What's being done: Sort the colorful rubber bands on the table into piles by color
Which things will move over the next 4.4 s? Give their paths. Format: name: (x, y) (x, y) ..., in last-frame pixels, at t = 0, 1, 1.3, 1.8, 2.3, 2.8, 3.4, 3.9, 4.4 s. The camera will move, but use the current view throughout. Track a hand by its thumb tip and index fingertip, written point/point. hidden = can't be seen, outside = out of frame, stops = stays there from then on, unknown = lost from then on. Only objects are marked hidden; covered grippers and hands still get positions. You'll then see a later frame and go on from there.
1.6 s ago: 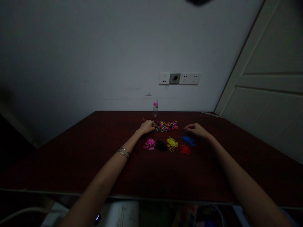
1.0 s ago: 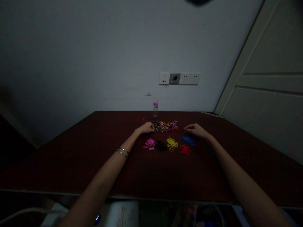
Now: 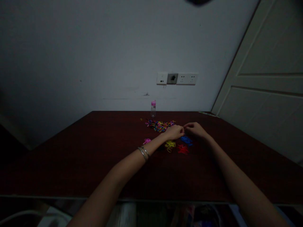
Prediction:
yellow rubber band: hidden hidden hidden hidden hidden (175, 124) (166, 125) (168, 124) (170, 137)
left hand: (183, 134)/(183, 134) (143, 119)/(145, 123) (143, 119)/(145, 123) (143, 119)/(145, 123) (143, 119)/(145, 123) (143, 119)/(145, 122) (167, 128)/(166, 130) (165, 129)/(162, 133) (161, 126)/(158, 130)
right hand: (187, 129)/(183, 128) (182, 128)/(180, 127) (177, 128)/(175, 127) (176, 128)/(175, 128) (175, 126)/(175, 127) (176, 125)/(175, 126) (167, 126)/(166, 127) (170, 124)/(169, 125) (171, 138)/(170, 139)

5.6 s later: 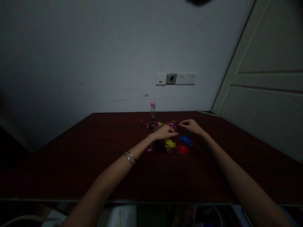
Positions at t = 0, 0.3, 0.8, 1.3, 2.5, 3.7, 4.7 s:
yellow rubber band: hidden hidden hidden (175, 128) (172, 137) hidden hidden
left hand: (178, 135)/(173, 138) (155, 120)/(155, 126) (148, 120)/(149, 125) (148, 121)/(150, 126) (151, 126)/(151, 127) (152, 129)/(153, 130) (154, 127)/(152, 129)
right hand: (180, 126)/(179, 127) (181, 127)/(180, 127) (176, 129)/(177, 129) (176, 128)/(176, 129) (174, 137)/(172, 138) (177, 133)/(176, 134) (176, 131)/(174, 128)

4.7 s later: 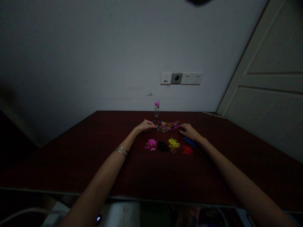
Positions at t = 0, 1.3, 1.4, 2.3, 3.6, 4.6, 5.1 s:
blue rubber band: hidden hidden (177, 128) (184, 137) hidden hidden hidden
pink rubber band: hidden hidden hidden hidden hidden (153, 124) (152, 140)
left hand: (157, 127)/(156, 128) (155, 126)/(153, 128) (156, 125)/(153, 128) (154, 124)/(153, 127) (152, 127)/(151, 126) (153, 125)/(153, 125) (150, 140)/(153, 141)
right hand: (179, 131)/(178, 128) (178, 128)/(177, 129) (178, 128)/(177, 129) (187, 140)/(187, 142) (185, 129)/(185, 130) (184, 130)/(185, 131) (178, 131)/(176, 126)

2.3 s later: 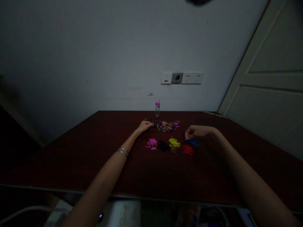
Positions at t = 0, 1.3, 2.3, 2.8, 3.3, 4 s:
pink rubber band: hidden hidden (153, 124) (153, 140) hidden hidden
left hand: (155, 124)/(154, 127) (153, 126)/(152, 126) (153, 125)/(154, 125) (151, 140)/(154, 140) (154, 132)/(153, 135) (146, 122)/(147, 125)
right hand: (188, 140)/(188, 141) (186, 128)/(186, 130) (185, 129)/(186, 131) (179, 130)/(177, 126) (175, 133)/(172, 129) (177, 129)/(174, 128)

